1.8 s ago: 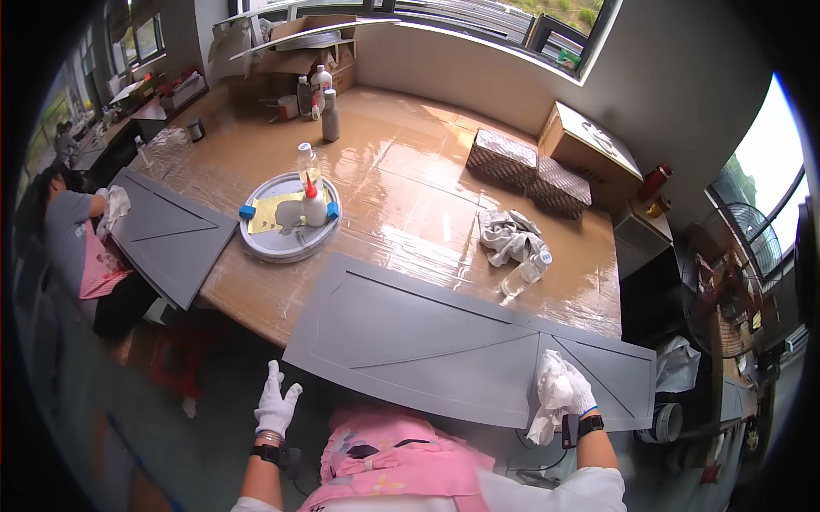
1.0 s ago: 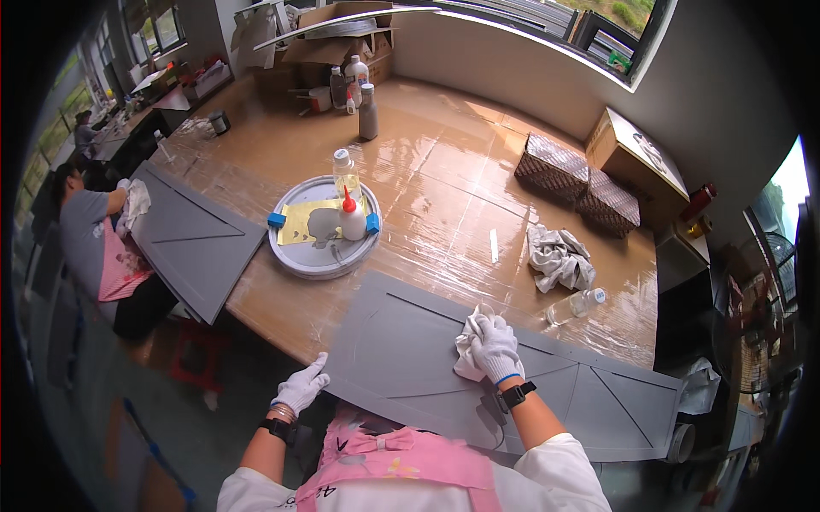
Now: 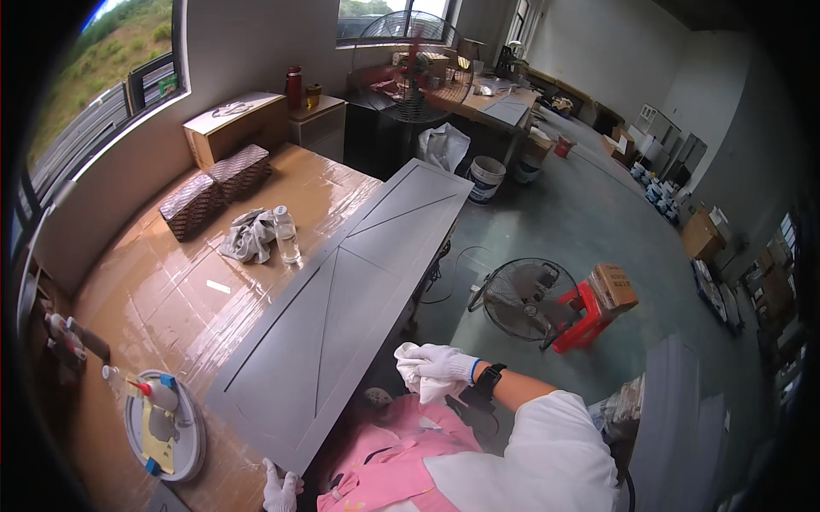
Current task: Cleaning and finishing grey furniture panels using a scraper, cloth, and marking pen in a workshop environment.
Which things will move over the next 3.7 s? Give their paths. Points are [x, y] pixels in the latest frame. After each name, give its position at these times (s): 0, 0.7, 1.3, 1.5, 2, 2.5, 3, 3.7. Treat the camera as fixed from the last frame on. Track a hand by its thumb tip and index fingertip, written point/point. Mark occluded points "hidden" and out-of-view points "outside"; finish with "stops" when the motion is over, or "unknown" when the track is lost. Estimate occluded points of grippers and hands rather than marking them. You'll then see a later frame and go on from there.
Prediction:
white wiping cloth: [420, 372] [420, 325] [328, 342] [310, 344] [284, 313] hidden hidden [283, 314]
left hand: [290, 477]/[264, 458] [288, 499]/[268, 489] outside outside outside outside stops
right hand: [418, 372]/[405, 356] [406, 302]/[398, 284] [307, 336]/[293, 325] [281, 338]/[270, 326] [297, 315]/[288, 312] unknown

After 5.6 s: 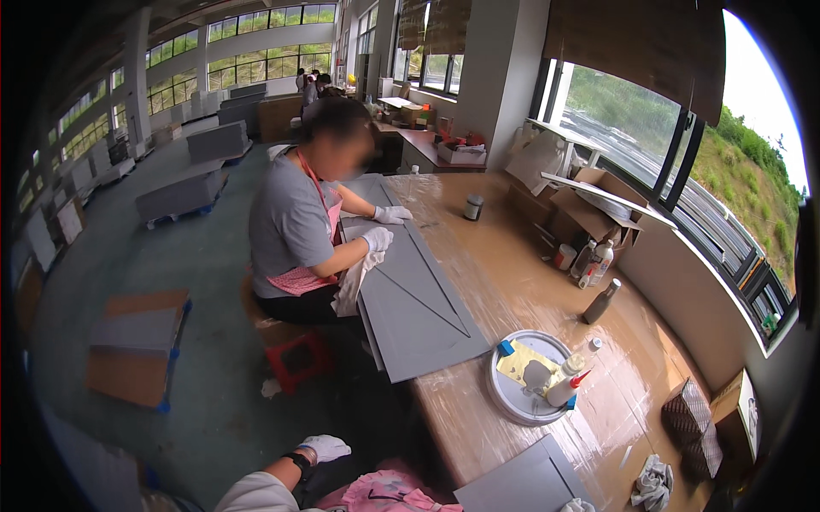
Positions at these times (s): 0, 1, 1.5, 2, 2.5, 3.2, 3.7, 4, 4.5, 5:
white wiping cloth: [577, 506] [575, 508] [569, 506] [544, 510] outside outside [619, 461] stops
small blue scraper block: [571, 401] [571, 401] [571, 401] [571, 401] [571, 401] [571, 401] [571, 401] [562, 399] [576, 428] [575, 464]
long grey furniture panel: [525, 486] [525, 486] [525, 486] [525, 486] [525, 486] outside outside outside outside outside
right hand: [568, 511]/[565, 510] outside/[568, 504] [567, 506]/[565, 501] [560, 490]/[569, 476] outside/[448, 501] [500, 511]/[507, 491] [592, 435]/[607, 421] [549, 408]/[567, 396] [576, 431]/[577, 428] [579, 465]/[572, 464]

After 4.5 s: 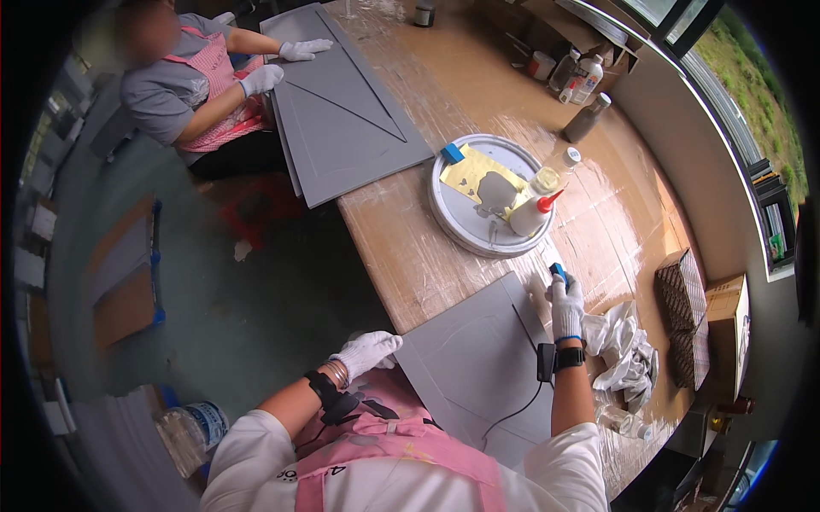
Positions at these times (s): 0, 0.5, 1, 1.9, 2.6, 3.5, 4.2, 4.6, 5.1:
small blue scraper block: [559, 273] [555, 321] [524, 303] [364, 341] [365, 352] [364, 351] [387, 337] [397, 331] [387, 338]
long grey furniture panel: [500, 397] [492, 381] [508, 401] [518, 405] [520, 409] [519, 415] [517, 419] stops
left hand: [401, 339]/[398, 346] [394, 343]/[396, 345] [397, 356]/[400, 360] [406, 371]/[414, 383] [409, 372]/[415, 383] [409, 372]/[417, 375] stops
right hand: [559, 277]/[562, 272] [561, 324]/[554, 319] [543, 302]/[531, 289] [378, 335]/[365, 323] [377, 345]/[362, 340] [390, 349]/[369, 334] [404, 339]/[392, 319] [416, 334]/[402, 313] [411, 340]/[387, 324]

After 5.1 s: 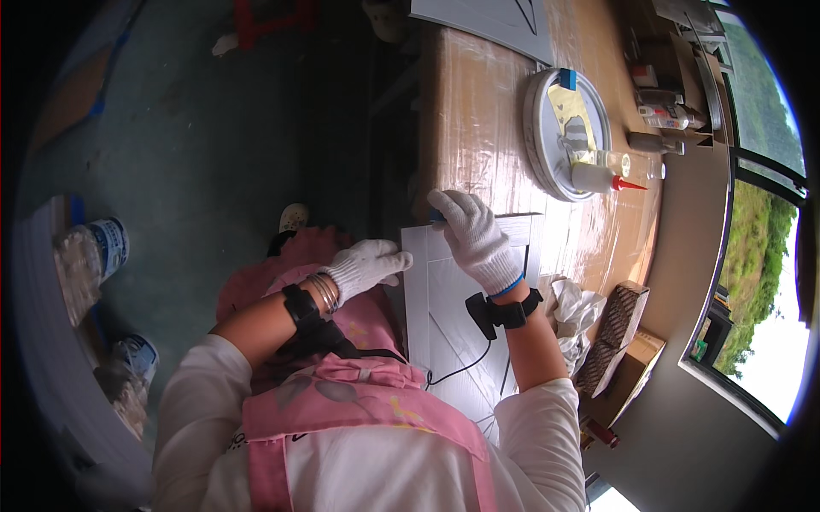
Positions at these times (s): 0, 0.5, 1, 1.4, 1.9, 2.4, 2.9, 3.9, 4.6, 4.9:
small blue scraper block: [437, 215] [441, 212] [481, 210] [500, 210] [510, 209] [549, 203] [561, 229] [574, 223] [582, 234] [580, 246]
long grey furniture panel: [464, 352] [463, 354] [465, 355] [472, 355] [471, 363] [474, 354] [470, 352] [496, 366] [492, 369] [486, 366]
left hand: [409, 256]/[402, 259] [409, 257]/[404, 260] [409, 257]/[402, 261] [404, 257]/[397, 262] [400, 255]/[387, 264] [393, 250]/[384, 248] [411, 212]/[387, 212] [431, 245]/[416, 250] [427, 253]/[412, 253] [425, 252]/[401, 244]
right hand: [445, 227]/[434, 196] [446, 225]/[440, 194] [483, 214]/[484, 190] [500, 213]/[503, 191] [513, 214]/[517, 193] [548, 209]/[547, 197] [574, 227]/[568, 215] [585, 218]/[572, 207] [573, 239]/[590, 224] [578, 248]/[585, 239]

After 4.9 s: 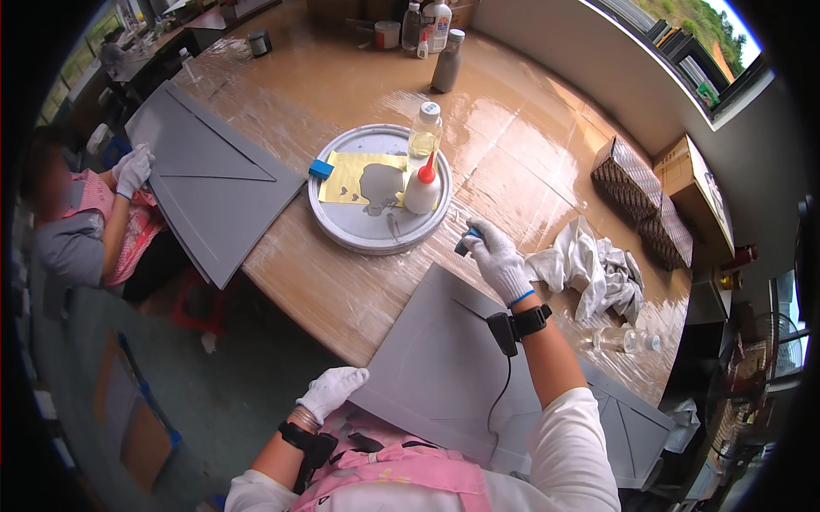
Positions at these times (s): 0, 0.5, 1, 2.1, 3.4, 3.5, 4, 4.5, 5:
small blue scraper block: [468, 239] [443, 264] [473, 276] [559, 329] [578, 340] [584, 340] [594, 350] [607, 380] [613, 447]
long grey furniture panel: [512, 390] [509, 393] [519, 395] [542, 407] [506, 385] [512, 389] [512, 393] [522, 403] [578, 424]
left hand: [366, 375]/[363, 378] [368, 380]/[362, 382] [371, 382]/[361, 390] [370, 386]/[353, 399] [396, 403]/[404, 408] [400, 401]/[408, 407] [396, 402]/[404, 408] [394, 406]/[398, 412] [431, 418]/[419, 422]
right hand: [465, 243]/[466, 229] [445, 264]/[447, 249] [471, 276]/[475, 266] [554, 325]/[564, 321] [595, 334]/[585, 332] [597, 334]/[585, 332] [606, 341]/[596, 342] [621, 365]/[613, 360] [629, 441]/[623, 430]

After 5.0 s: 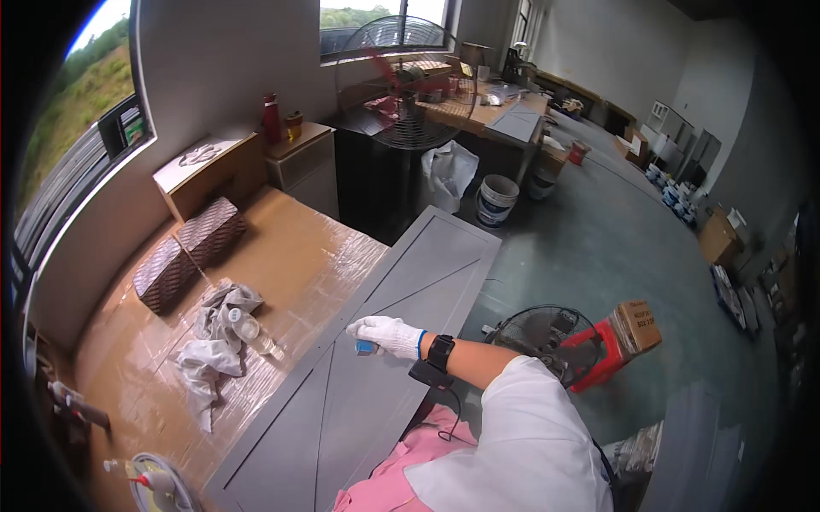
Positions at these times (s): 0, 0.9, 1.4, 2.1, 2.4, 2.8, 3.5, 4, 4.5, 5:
small blue scraper block: [366, 346] [314, 373] [250, 412] [275, 379] [274, 384] [288, 366] [328, 317] [338, 310] [359, 286] [379, 262]
long grey furniture panel: [359, 365] [343, 401] [318, 414] [323, 418] [326, 415] [333, 411] [365, 377] [378, 365] stops
left hand: outside [296, 510]/outside [293, 510]/outside [294, 510]/outside [294, 510]/outside [295, 509]/outside [308, 509]/[326, 508] [353, 445]/[367, 446] [358, 430]/[373, 435] [386, 394]/[398, 399]
right hand: [359, 330]/[352, 332] [307, 367]/[304, 358] [248, 414]/[242, 401] [272, 383]/[267, 372] [273, 384]/[267, 373] [288, 366]/[281, 355] [327, 317]/[319, 310] [339, 307]/[329, 302] [362, 282]/[353, 277] [382, 260]/[373, 256]

